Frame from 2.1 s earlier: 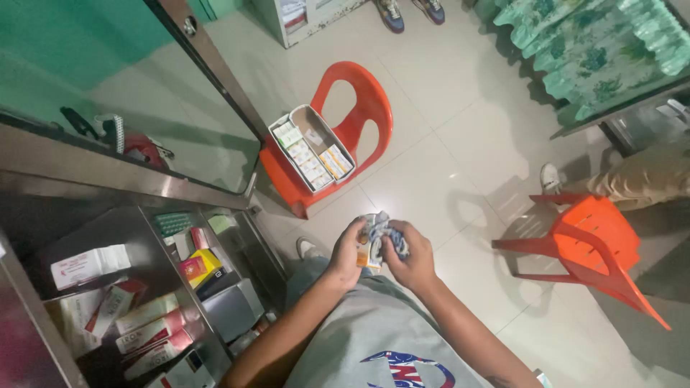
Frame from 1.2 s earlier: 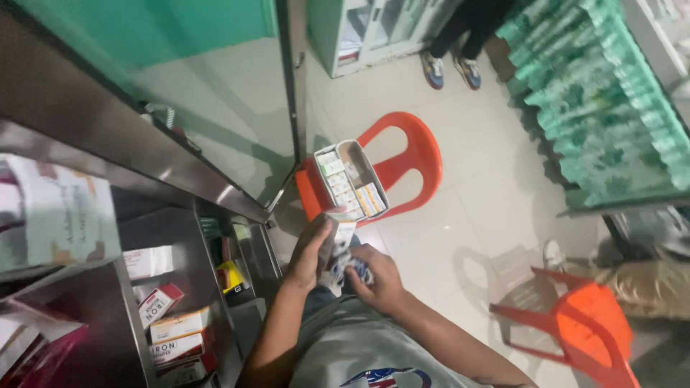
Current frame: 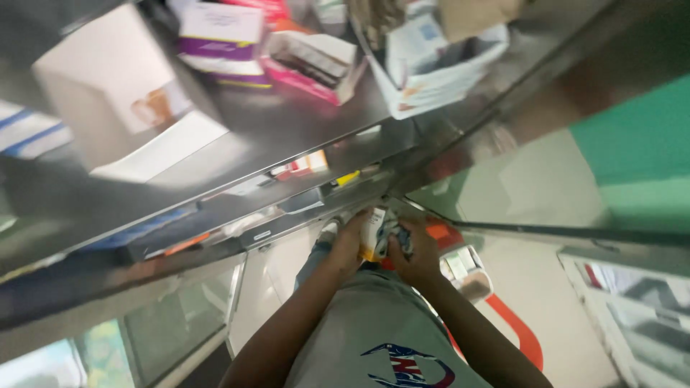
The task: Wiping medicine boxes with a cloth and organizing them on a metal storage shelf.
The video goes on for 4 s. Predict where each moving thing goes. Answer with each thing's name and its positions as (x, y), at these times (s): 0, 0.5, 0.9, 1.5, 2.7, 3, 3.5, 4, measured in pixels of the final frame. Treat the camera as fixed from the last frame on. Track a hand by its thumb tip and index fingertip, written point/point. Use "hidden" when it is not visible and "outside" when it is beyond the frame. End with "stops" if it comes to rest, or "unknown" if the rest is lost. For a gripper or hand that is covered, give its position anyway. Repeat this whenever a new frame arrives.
blue and white patterned cloth: (398, 236) (369, 215) (409, 205) (399, 200) (335, 196) (384, 130) (484, 59) outside
white and orange multivitamin box: (373, 235) (351, 232) (367, 195) (368, 205) (254, 199) (141, 156) hidden hidden
left hand: (376, 209)/(382, 210) (351, 216)/(359, 211) (374, 206)/(365, 179) (365, 213)/(373, 186) (263, 216)/(251, 176) (142, 176)/(108, 95) unknown
right hand: (390, 240)/(399, 224) (367, 216)/(370, 202) (401, 207)/(405, 194) (392, 198)/(398, 186) (331, 199)/(325, 198) (377, 162)/(366, 139) (520, 70)/outside outside

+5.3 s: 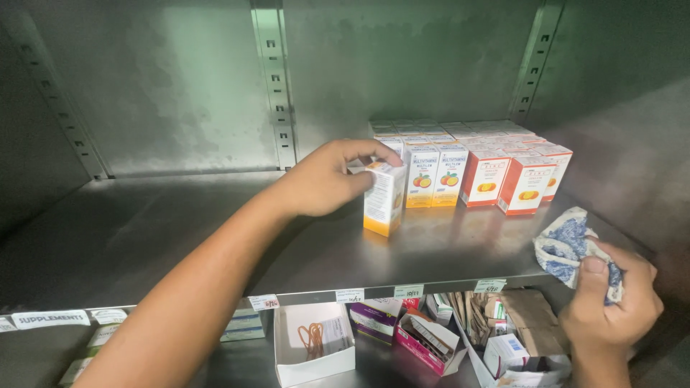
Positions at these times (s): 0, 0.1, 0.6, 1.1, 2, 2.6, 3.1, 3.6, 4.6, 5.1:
blue and white patterned cloth: (571, 250) (571, 250) (565, 256) (557, 260) (556, 256) (554, 257) (558, 257) (562, 257) (559, 248) (563, 245)
white and orange multivitamin box: (384, 198) (385, 198) (388, 199) (387, 204) (387, 188) (385, 183) stops
left hand: (365, 176)/(399, 167) (361, 174)/(398, 169) (391, 195)/(393, 159) (382, 216)/(373, 234) (377, 241)/(391, 217) (381, 238)/(389, 209) (382, 233)/(389, 208) (386, 233)/(388, 214) (380, 219)/(411, 211) (376, 220)/(406, 210)
right hand: (596, 259)/(599, 243) (596, 259)/(598, 244) (588, 264)/(591, 248) (578, 268)/(583, 251) (576, 267)/(580, 249) (574, 267)/(579, 248) (578, 268)/(583, 249) (583, 267)/(587, 248) (581, 257)/(582, 237) (586, 257)/(586, 237)

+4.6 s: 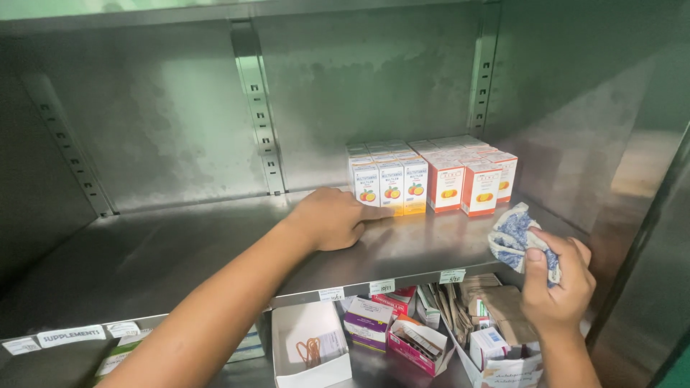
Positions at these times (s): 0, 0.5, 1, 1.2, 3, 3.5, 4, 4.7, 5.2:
blue and white patterned cloth: (520, 241) (522, 239) (524, 236) (525, 239) (582, 288) (636, 235) outside hidden hidden
right hand: (538, 248)/(538, 231) (541, 248)/(541, 231) (541, 246)/(541, 230) (541, 250)/(543, 233) (570, 299)/(608, 280) (628, 250)/(654, 234) unknown

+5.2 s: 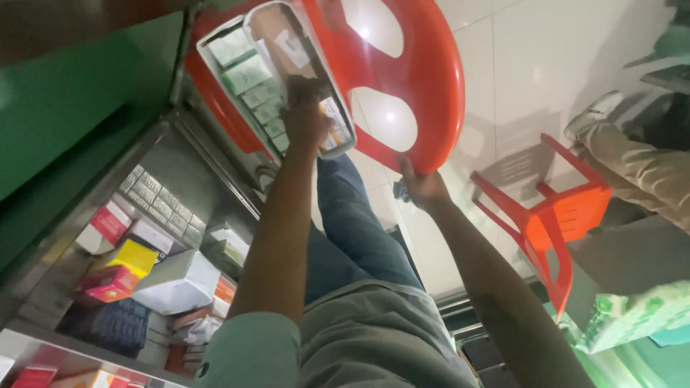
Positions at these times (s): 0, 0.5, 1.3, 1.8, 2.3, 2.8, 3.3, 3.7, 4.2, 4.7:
blue and white patterned cloth: (402, 191) (406, 178) (379, 172) outside outside outside outside outside outside outside
white and orange multivitamin box: (327, 124) (318, 116) (245, 283) (348, 286) (361, 353) outside outside outside outside (324, 386)
left hand: (331, 121)/(323, 99) (326, 130)/(308, 104) (232, 271)/(263, 239) (344, 311)/(336, 244) (373, 387)/(367, 314) outside/(360, 375) outside outside outside/(326, 355) outside/(334, 333)
right hand: (398, 173)/(399, 177) (401, 153)/(400, 160) (380, 153)/(374, 150) outside/(373, 368) outside outside outside outside outside outside

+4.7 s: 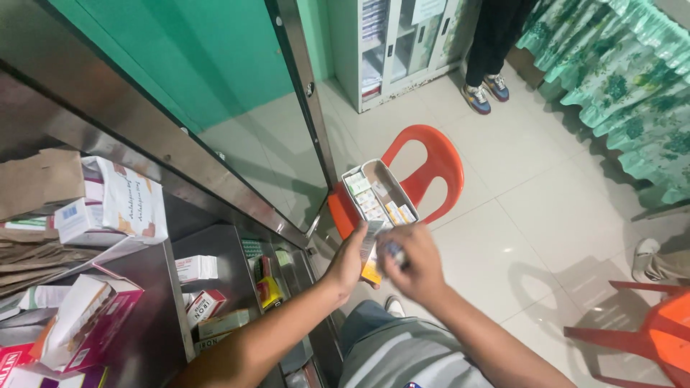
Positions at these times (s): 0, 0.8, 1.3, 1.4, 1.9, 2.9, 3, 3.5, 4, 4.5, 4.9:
blue and white patterned cloth: (395, 253) (390, 258) (401, 244) (399, 248) (385, 267) (399, 247) (400, 248) (386, 266) (384, 264) (388, 264) (380, 269)
right hand: (380, 252)/(378, 235) (375, 259)/(375, 241) (387, 247)/(386, 231) (382, 252)/(383, 234) (373, 266)/(372, 249) (385, 249)/(384, 233) (384, 251)/(384, 234) (374, 266)/(373, 248) (374, 265)/(373, 248) (375, 264)/(374, 245) (372, 269)/(370, 252)

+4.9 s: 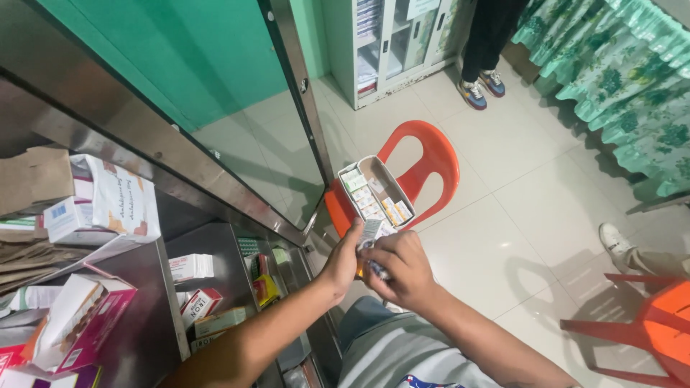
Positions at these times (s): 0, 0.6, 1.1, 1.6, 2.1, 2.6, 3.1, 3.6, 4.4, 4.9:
blue and white patterned cloth: (376, 266) (386, 266) (380, 271) (391, 263) (397, 246) (400, 234) (391, 256) (381, 275) (407, 243) (404, 235)
white and orange multivitamin box: (371, 239) (370, 250) (370, 245) (370, 251) (371, 252) (373, 250) (369, 250) (377, 241) (380, 259) (376, 250)
left hand: (358, 216)/(372, 230) (366, 228)/(380, 222) (368, 220)/(370, 220) (371, 220)/(379, 221) (370, 219)/(379, 222) (372, 220)/(381, 220) (370, 216)/(379, 216) (378, 221)/(379, 219) (386, 226)/(396, 227) (376, 218)/(393, 223)
right hand: (368, 267)/(366, 249) (376, 265)/(373, 247) (371, 272)/(366, 255) (377, 259)/(373, 245) (386, 250)/(382, 235) (389, 241)/(387, 227) (378, 260)/(376, 245) (370, 271)/(367, 254) (399, 255)/(398, 237) (393, 247)/(391, 230)

